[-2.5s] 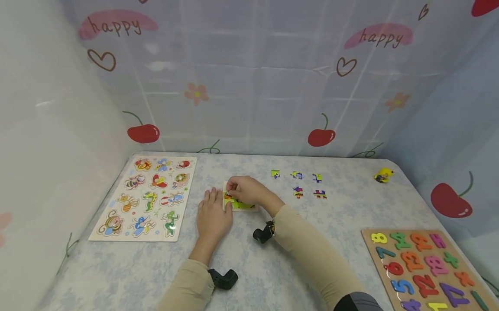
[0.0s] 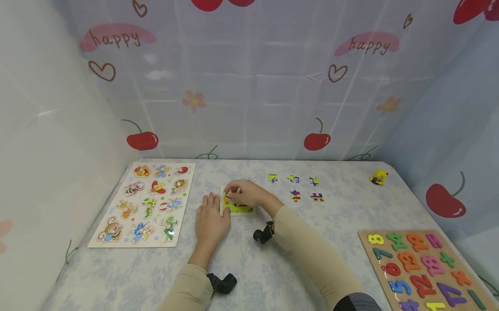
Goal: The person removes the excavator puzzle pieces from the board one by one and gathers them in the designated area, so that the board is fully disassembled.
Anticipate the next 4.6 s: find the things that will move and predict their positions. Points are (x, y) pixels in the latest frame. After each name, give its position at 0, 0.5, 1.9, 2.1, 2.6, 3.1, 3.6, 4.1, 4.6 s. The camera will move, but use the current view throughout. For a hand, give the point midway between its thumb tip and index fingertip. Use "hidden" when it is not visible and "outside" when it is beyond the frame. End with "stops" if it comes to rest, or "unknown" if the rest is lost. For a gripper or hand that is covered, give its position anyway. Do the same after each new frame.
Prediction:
green and orange puzzle piece: (228, 198) (249, 191) (273, 194) stops
green puzzle piece with red stripe: (247, 208) (247, 208) (247, 208) (247, 208) (247, 206) (246, 205) (263, 207) (311, 216) (321, 216)
right hand: (228, 196) (250, 189) (273, 192) (265, 194) (249, 205) (249, 206) (265, 206) (312, 215) (322, 214)

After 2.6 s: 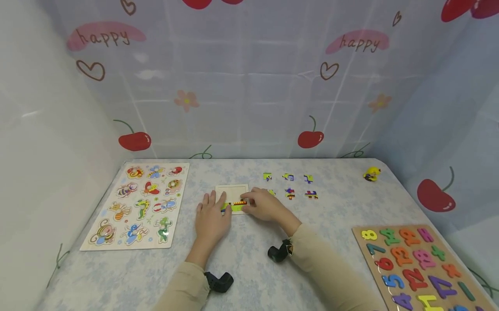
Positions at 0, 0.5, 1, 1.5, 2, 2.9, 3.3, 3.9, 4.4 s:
green puzzle piece with red stripe: (242, 205) (241, 204) (257, 206) (305, 214) (315, 213) stops
right hand: (244, 204) (243, 204) (259, 204) (307, 212) (317, 211) (284, 202) (248, 201) (235, 203) (236, 203)

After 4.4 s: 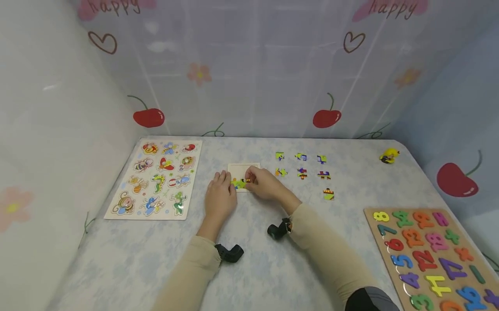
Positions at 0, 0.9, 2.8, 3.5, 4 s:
lime green edge puzzle piece: (242, 183) (291, 188) hidden hidden (305, 190)
right hand: (248, 183) (296, 187) (296, 184) (267, 175) (243, 177)

